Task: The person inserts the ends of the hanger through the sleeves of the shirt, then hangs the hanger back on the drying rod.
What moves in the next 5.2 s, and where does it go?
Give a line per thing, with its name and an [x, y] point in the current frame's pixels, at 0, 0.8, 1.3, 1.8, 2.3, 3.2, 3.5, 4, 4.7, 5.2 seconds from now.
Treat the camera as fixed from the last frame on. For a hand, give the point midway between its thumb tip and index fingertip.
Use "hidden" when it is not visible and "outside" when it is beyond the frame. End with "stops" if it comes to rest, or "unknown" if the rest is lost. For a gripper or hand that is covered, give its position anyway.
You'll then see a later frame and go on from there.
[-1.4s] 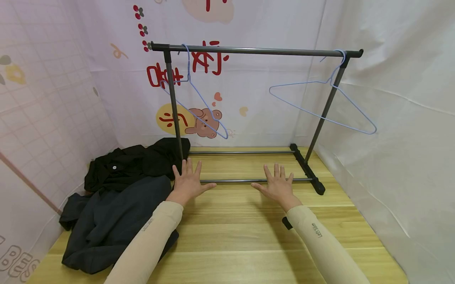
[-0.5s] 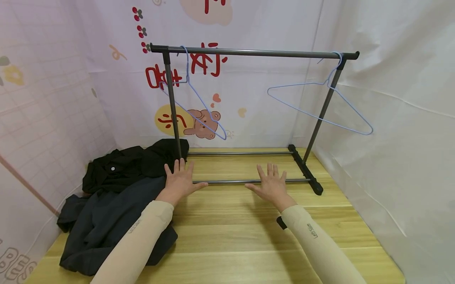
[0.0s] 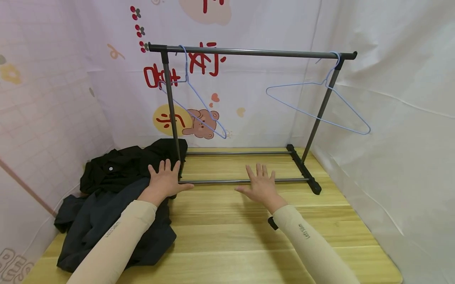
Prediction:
dark gray shirt: [107, 219] [107, 219] [132, 228] [137, 223] [157, 212] [204, 198] [208, 198] [224, 192] [239, 178] [229, 187]
left hand: [184, 173] [134, 183] [117, 213] [125, 206] [151, 185] [198, 178] [186, 205] [211, 198] [217, 172] [217, 178]

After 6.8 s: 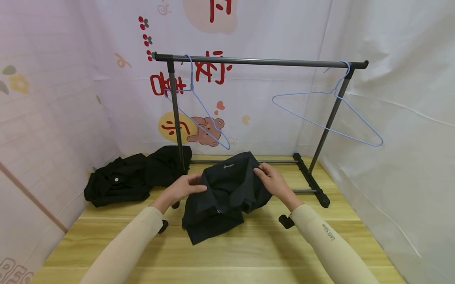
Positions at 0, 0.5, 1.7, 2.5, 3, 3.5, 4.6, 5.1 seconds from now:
dark gray shirt: [226, 197] [227, 199] [232, 206] stops
blue wire hanger: [330, 111] [330, 111] [330, 111] [330, 111] [328, 112] [323, 111] [304, 136] [281, 169]
right hand: [258, 173] [261, 184] [261, 191] [343, 128] [361, 112] [350, 112] [337, 137] [311, 164]

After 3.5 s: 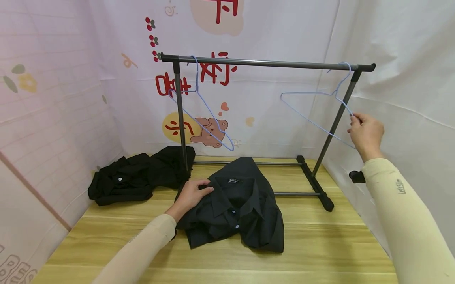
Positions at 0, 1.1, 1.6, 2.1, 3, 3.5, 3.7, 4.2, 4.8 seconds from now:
dark gray shirt: [235, 207] [233, 206] [233, 206] [233, 208] [235, 210] [237, 210] [237, 210] [245, 203] [246, 202]
blue wire hanger: [329, 113] [310, 138] [286, 171] [262, 180] [247, 187] [252, 190] [251, 189] [274, 182] [278, 181]
left hand: [212, 186] [213, 179] [212, 177] [216, 180] [236, 178] [242, 181] [237, 183] [203, 184] [192, 175]
right hand: [356, 114] [342, 140] [316, 167] [291, 177] [263, 185] [244, 183] [250, 188] [274, 175] [279, 174]

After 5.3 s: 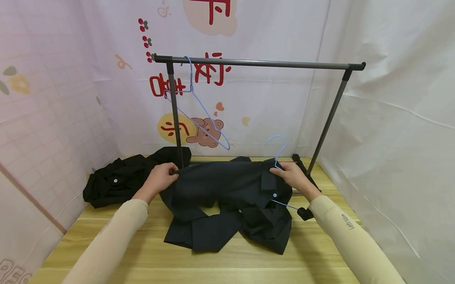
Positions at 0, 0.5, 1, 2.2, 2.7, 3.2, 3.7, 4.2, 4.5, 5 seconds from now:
blue wire hanger: [274, 180] [275, 182] [277, 181] [274, 179] [270, 179] [252, 178] [242, 178] [227, 175] stops
left hand: [178, 173] [176, 207] [137, 186] unknown
right hand: [278, 173] [279, 175] [281, 174] [275, 172] [270, 171] [251, 171] [255, 176] [267, 178] [259, 189] [266, 187]

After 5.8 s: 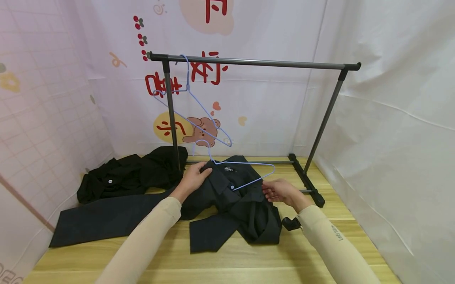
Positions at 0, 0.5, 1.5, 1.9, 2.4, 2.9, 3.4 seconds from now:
blue wire hanger: [223, 176] [223, 176] [222, 175] [223, 177] [220, 179] [237, 181] [240, 183]
left hand: [212, 167] [212, 167] [211, 169] [212, 168] [214, 172] [231, 177] [233, 179]
right hand: [263, 186] [257, 192] [266, 186] [277, 179] [272, 170] [248, 178] [265, 185]

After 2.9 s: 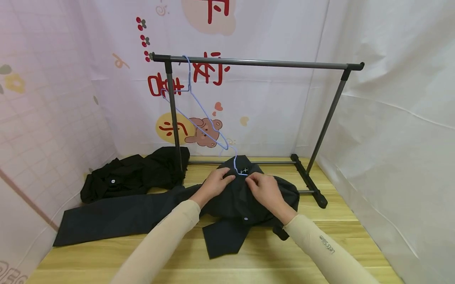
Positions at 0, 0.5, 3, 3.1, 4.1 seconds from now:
dark gray shirt: [235, 204] [238, 204] [237, 186] [237, 186] [238, 194]
blue wire hanger: [239, 181] [242, 184] [227, 161] [227, 162] [237, 171]
left hand: [233, 178] [235, 180] [205, 162] [206, 162] [215, 168]
right hand: [250, 178] [267, 186] [340, 192] [335, 190] [270, 169]

